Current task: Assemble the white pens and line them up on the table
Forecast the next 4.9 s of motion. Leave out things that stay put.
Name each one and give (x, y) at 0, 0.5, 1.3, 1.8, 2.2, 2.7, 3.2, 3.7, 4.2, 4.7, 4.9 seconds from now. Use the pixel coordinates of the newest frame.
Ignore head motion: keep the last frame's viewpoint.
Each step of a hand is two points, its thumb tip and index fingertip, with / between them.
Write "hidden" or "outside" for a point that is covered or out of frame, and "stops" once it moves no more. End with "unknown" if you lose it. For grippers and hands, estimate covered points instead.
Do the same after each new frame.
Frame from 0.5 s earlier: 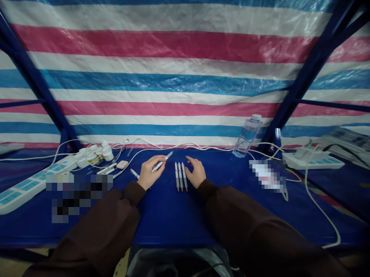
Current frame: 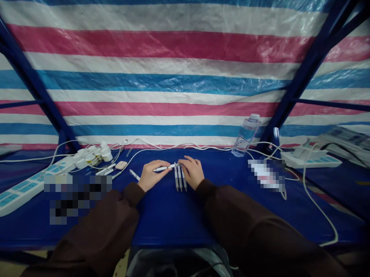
right hand: (184, 166)/(177, 163) (183, 165)/(179, 163) (183, 165)/(179, 163) (181, 166)/(177, 163) (181, 166)/(181, 166) (180, 166)/(182, 169) (181, 165)/(183, 171) (179, 167)/(178, 169) (178, 169)/(177, 168) (178, 168)/(175, 164) (180, 168)/(177, 167)

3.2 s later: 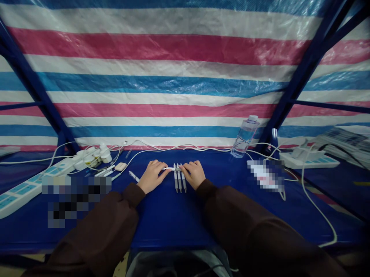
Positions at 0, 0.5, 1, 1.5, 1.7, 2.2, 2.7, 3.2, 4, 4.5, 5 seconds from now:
white pen with grey grip: (172, 168) (172, 168) (172, 169) (171, 167) (171, 168) (167, 163) (158, 156) (158, 159) (161, 159) (161, 160) (164, 161)
left hand: (170, 170)/(168, 170) (169, 170)/(168, 170) (169, 170)/(167, 171) (169, 169)/(167, 170) (169, 169)/(166, 171) (165, 165)/(164, 166) (159, 159)/(159, 157) (159, 160)/(159, 159) (158, 158)/(157, 161) (157, 157)/(157, 161) (160, 159)/(160, 160)
right hand: (180, 166)/(182, 172) (178, 168)/(178, 170) (178, 170)/(176, 170) (177, 169)/(175, 165) (180, 169)/(177, 168) (186, 166)/(178, 163) (189, 161)/(189, 156) (191, 158)/(192, 158) (187, 160)/(193, 160) (183, 164)/(187, 163) (181, 167)/(182, 165)

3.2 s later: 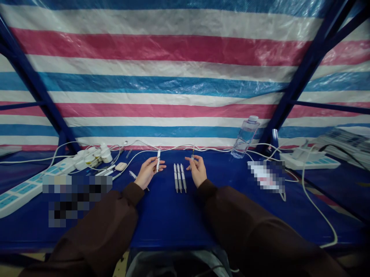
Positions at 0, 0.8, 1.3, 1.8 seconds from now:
right hand: (191, 159)/(193, 158) (187, 161)/(193, 161) (183, 165)/(187, 163) (181, 167)/(182, 165)

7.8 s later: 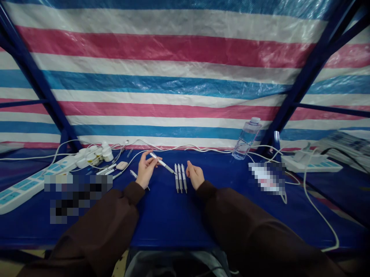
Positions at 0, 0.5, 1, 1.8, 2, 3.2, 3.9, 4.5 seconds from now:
white pen with grey grip: (162, 164) (163, 165) (165, 166) (171, 175) (172, 174) (173, 178) stops
white pen with grey grip: (134, 174) (134, 174) (134, 174) (134, 174) (134, 174) (142, 183) (161, 162) (171, 165)
left hand: (158, 158)/(153, 150) (160, 158)/(153, 148) (162, 159)/(155, 149) (170, 176)/(175, 171) (170, 177)/(176, 172) (143, 167)/(135, 159) (157, 165)/(161, 158) (165, 166)/(168, 165)
right hand: (189, 162)/(188, 176) (189, 162)/(188, 176) (172, 180)/(177, 180) (170, 187)/(178, 192) (170, 186)/(179, 192) (184, 171)/(183, 168) (186, 167)/(183, 166) (186, 168)/(180, 163)

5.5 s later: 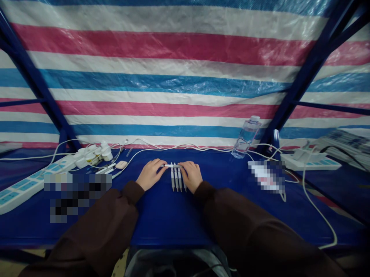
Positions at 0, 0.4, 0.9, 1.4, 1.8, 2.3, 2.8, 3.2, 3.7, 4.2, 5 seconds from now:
left hand: (167, 167)/(168, 165) (167, 167)/(168, 166) (167, 168)/(168, 167) (169, 170)/(166, 171) stops
right hand: (181, 168)/(177, 166) (181, 168)/(177, 166) (182, 168)/(176, 166) (180, 168)/(177, 167) (177, 171)/(177, 167) (175, 172)/(176, 167) (177, 171)/(177, 171) (176, 172)/(176, 171) (177, 170)/(179, 174) (177, 170)/(178, 173) (183, 168)/(179, 169)

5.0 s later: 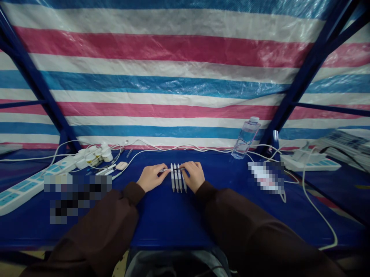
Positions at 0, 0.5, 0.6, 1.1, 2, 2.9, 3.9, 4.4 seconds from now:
white pen with grey grip: (171, 169) (161, 160) (159, 159) (158, 161) (162, 162) (167, 165) (171, 170) (170, 165)
left hand: (169, 171)/(167, 172) (162, 161)/(163, 159) (161, 160)/(161, 158) (161, 160)/(161, 159) (164, 164)/(165, 161) (166, 167)/(167, 165) (168, 171)/(169, 170) (166, 168)/(165, 166)
right hand: (183, 169)/(179, 169) (187, 164)/(186, 158) (188, 162)/(188, 157) (190, 160)/(191, 160) (188, 165)/(186, 163) (188, 169)/(184, 166) (176, 172)/(175, 172) (185, 166)/(183, 170)

